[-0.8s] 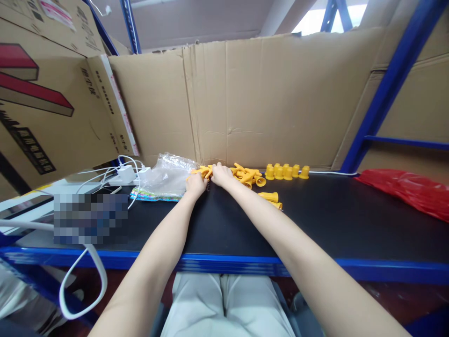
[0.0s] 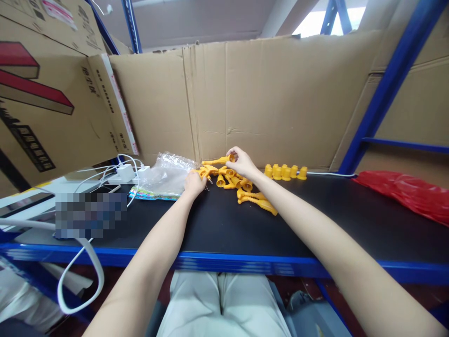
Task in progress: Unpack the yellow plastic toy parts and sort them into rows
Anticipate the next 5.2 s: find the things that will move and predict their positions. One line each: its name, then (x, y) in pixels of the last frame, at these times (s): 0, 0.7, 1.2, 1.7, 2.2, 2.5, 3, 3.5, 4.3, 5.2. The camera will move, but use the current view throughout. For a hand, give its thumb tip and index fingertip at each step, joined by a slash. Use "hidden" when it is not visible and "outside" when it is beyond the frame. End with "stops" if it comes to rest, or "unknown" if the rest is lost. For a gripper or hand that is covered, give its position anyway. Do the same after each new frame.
yellow plastic toy part with cone base: (221, 160) (237, 172) (241, 172) (242, 172) (242, 173) (243, 173) (277, 161) (303, 174) stops
left hand: (205, 176)/(200, 176) (222, 174)/(223, 166) (225, 177)/(225, 170) (226, 178)/(225, 171) (225, 179)/(225, 173) (225, 179)/(224, 174) (215, 177)/(214, 175) (203, 174)/(204, 168) (211, 179)/(206, 168) (204, 184)/(212, 172)
right hand: (229, 164)/(228, 157) (243, 176)/(241, 174) (246, 176)/(241, 171) (247, 176)/(242, 171) (248, 175)/(242, 171) (250, 174)/(243, 171) (272, 163)/(273, 160) (295, 180)/(300, 177) (292, 180)/(292, 181) (223, 182)/(222, 179)

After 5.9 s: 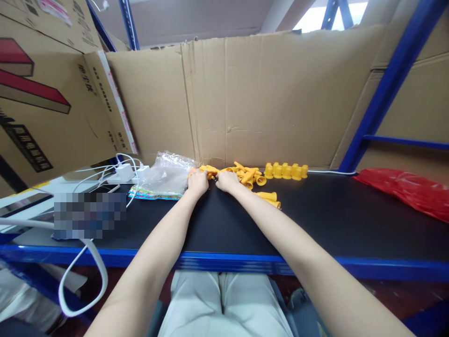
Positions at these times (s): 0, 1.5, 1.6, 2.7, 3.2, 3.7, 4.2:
yellow plastic toy part with cone base: (214, 173) (232, 170) stops
left hand: (205, 178)/(207, 174) (220, 174)/(221, 163) (218, 173)/(220, 164) unknown
right hand: (219, 182)/(218, 180) (243, 174)/(233, 167) (241, 176)/(234, 168) (244, 173)/(239, 172) stops

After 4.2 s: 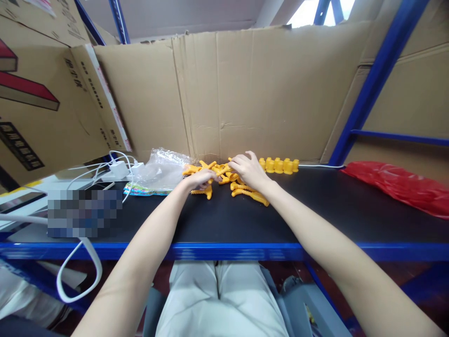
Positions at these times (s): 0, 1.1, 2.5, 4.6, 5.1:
yellow plastic toy part with cone base: (227, 168) (229, 171) (226, 169) (299, 166) (299, 166)
left hand: (220, 179)/(222, 182) (220, 176)/(219, 172) (216, 170)/(220, 170) (201, 171)/(204, 173) (200, 192)/(201, 191)
right hand: (234, 168)/(229, 169) (232, 175)/(232, 170) (228, 172)/(228, 169) (294, 176)/(292, 173) (286, 177)/(288, 175)

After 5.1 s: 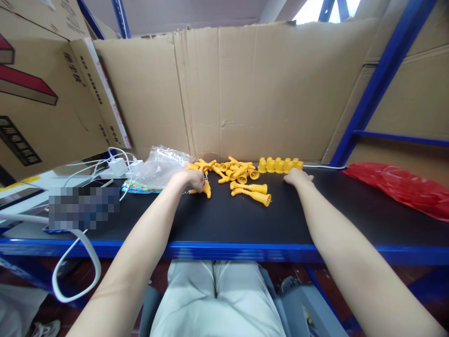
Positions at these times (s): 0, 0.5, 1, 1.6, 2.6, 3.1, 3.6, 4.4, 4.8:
yellow plastic toy part with cone base: (256, 188) (256, 188) (256, 189) (247, 182) (233, 168) (235, 164) (241, 164) (274, 168) (269, 169)
yellow T-handle spiral toy piece: (205, 188) (199, 157) (197, 161) hidden hidden hidden hidden hidden hidden
left hand: (199, 191)/(200, 190) (199, 164)/(200, 162) (201, 170)/(201, 163) (212, 163)/(213, 159) (222, 172)/(222, 167) (224, 172)/(223, 168) (218, 170)/(217, 168) (202, 165)/(200, 159) (200, 170)/(199, 157)
right hand: (286, 178)/(289, 176) (271, 170)/(273, 171) (251, 188)/(257, 187) (242, 185)/(249, 185) (239, 171)/(236, 168) (245, 167)/(239, 163) (246, 166)/(245, 162) (266, 173)/(269, 173) (266, 177)/(268, 175)

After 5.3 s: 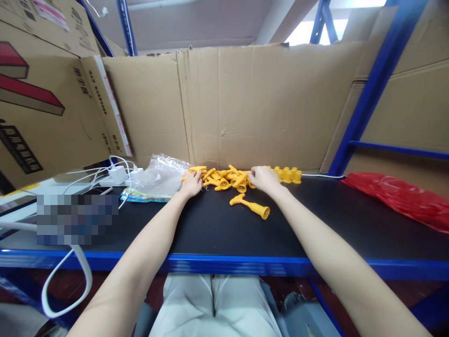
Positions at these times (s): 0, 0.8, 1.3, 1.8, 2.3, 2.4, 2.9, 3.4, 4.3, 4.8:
yellow plastic toy part with cone base: (257, 209) (257, 208) (253, 203) (234, 179) stops
left hand: (201, 179)/(202, 172) (209, 185)/(209, 188) (209, 185)/(211, 184) (228, 183)/(229, 173) (222, 178)/(222, 172) (220, 178)/(221, 171) (219, 180)/(219, 173) (222, 180)/(221, 174) (219, 183)/(219, 176) (220, 182)/(220, 177)
right hand: (251, 173)/(252, 177) (240, 199)/(251, 200) (243, 201)/(246, 200) (235, 179)/(235, 179) (239, 175)/(236, 172) (237, 176)/(235, 173) (236, 179)/(234, 175) (249, 174)/(241, 172) (240, 179)/(237, 176) (243, 177)/(238, 175)

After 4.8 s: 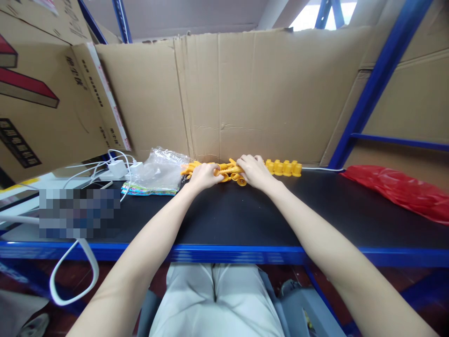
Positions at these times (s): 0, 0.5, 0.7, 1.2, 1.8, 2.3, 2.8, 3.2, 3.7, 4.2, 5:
yellow plastic toy part with cone base: (235, 169) (280, 160) (280, 171) (277, 172) (272, 169) (272, 169) (272, 169) hidden hidden hidden hidden
yellow plastic toy part with cone base: hidden hidden hidden hidden hidden (219, 166) (229, 156) (227, 159) (229, 166) stops
left hand: (220, 176)/(220, 171) (202, 169)/(205, 166) (200, 169)/(201, 163) (197, 172)/(199, 163) (199, 173)/(204, 166) (207, 174)/(208, 173) (210, 170)/(210, 160) (214, 163)/(214, 154) (215, 166)/(217, 160) (224, 168)/(227, 162) (220, 168)/(222, 165)
right hand: (243, 170)/(238, 168) (274, 161)/(279, 160) (274, 172)/(278, 173) (272, 177)/(274, 174) (240, 165)/(240, 166) (219, 169)/(217, 166) (231, 154)/(228, 151) (237, 157)/(235, 155) (234, 165)/(236, 170) (232, 171)/(236, 178) (234, 168)/(234, 169)

